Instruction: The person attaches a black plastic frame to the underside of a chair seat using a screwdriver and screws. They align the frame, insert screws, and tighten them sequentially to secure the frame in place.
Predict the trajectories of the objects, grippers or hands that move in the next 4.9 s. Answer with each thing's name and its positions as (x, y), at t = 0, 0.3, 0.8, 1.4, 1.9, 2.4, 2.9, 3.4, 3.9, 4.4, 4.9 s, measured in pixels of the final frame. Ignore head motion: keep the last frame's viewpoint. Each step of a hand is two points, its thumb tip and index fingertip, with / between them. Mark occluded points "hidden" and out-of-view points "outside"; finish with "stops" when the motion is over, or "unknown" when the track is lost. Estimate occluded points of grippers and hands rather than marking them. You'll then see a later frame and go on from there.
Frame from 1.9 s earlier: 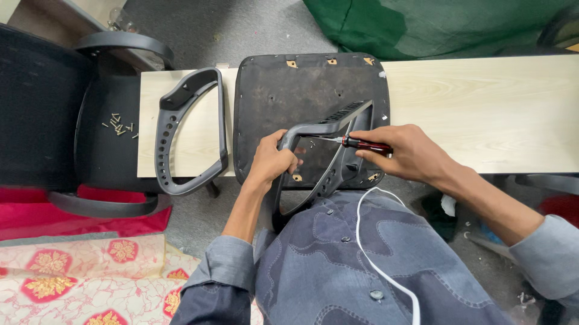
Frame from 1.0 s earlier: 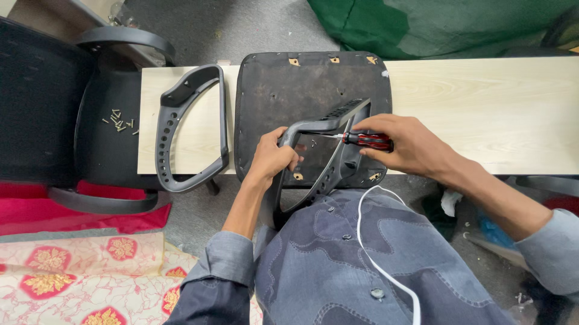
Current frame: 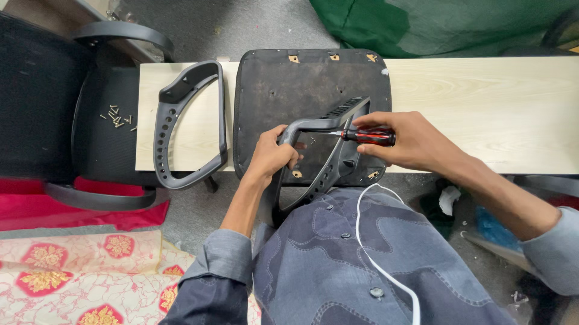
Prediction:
black plastic armrest frame: (324, 168) (323, 168) (324, 168) (322, 168) (320, 169) (322, 170) (326, 167) (337, 158) (347, 148) (320, 140) (298, 129)
red and black screwdriver: (353, 135) (348, 138) (350, 138) (350, 136) (346, 142) (347, 139) (350, 140) (360, 130) (364, 132) (347, 128) (329, 128)
left hand: (290, 162)/(298, 134) (290, 161)/(299, 134) (292, 163)/(301, 135) (291, 163)/(299, 136) (289, 164)/(297, 136) (291, 165)/(297, 137) (292, 166)/(298, 138) (297, 167)/(301, 139) (299, 169)/(308, 139) (280, 146)/(294, 121) (255, 131)/(265, 108)
right hand: (360, 152)/(356, 124) (357, 150)/(354, 132) (358, 138)/(354, 140) (360, 147)/(360, 135) (352, 147)/(351, 142) (361, 156)/(346, 131) (358, 136)/(350, 139) (367, 146)/(359, 118) (375, 133)/(373, 131) (361, 120)/(367, 145) (338, 128)/(341, 148)

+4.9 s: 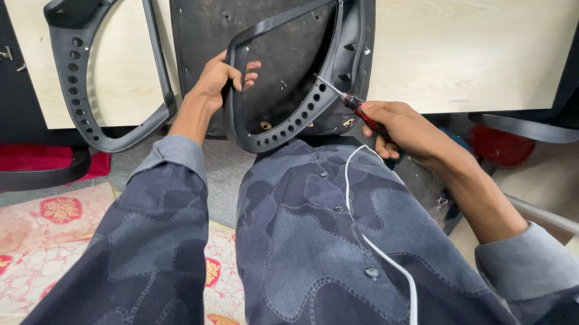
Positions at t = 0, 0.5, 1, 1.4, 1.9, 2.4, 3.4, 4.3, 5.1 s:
black plastic armrest frame: (306, 95) (291, 96) stops
red and black screwdriver: (355, 104) (338, 103) (334, 101) (333, 103) (336, 104) (336, 106) (318, 107) (315, 108) (320, 109)
left hand: (239, 87)/(248, 51) (237, 72)/(214, 56) (287, 97)/(281, 95) (286, 91)/(281, 94) (273, 93)/(272, 91) (270, 89)/(265, 98) (276, 88)/(282, 89) (273, 88)/(278, 88) (280, 87)/(289, 84)
right hand: (367, 104)/(368, 131) (345, 105)/(347, 128) (339, 104)/(338, 111) (338, 108)/(342, 115) (343, 113)/(347, 108) (342, 114)/(344, 107) (328, 114)/(323, 104) (327, 117)/(322, 102) (328, 119)/(326, 103)

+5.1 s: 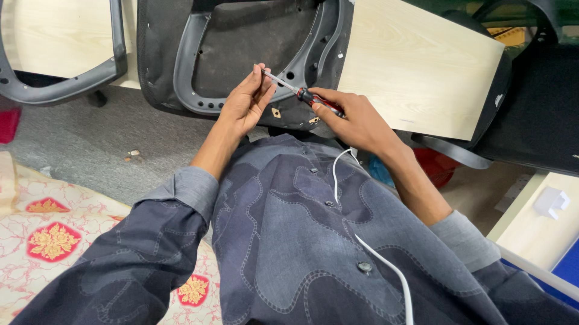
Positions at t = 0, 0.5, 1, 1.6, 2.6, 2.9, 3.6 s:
black plastic armrest frame: (269, 78) (269, 78) (242, 83) (220, 93) (201, 102) (202, 102) (196, 104)
red and black screwdriver: (305, 95) (304, 92) (319, 92) (336, 101) (331, 104) stops
small metal screw: (261, 70) (256, 62) (274, 63) (294, 78) (287, 84) stops
left hand: (256, 68)/(265, 68) (255, 67)/(265, 64) (267, 112)/(252, 79) (228, 132)/(228, 106) (257, 113)/(253, 96) (283, 98)/(273, 80) (282, 116)/(270, 86)
right hand: (314, 106)/(310, 91) (317, 104)/(311, 89) (332, 105)/(325, 93) (347, 112)/(338, 99) (342, 113)/(333, 103) stops

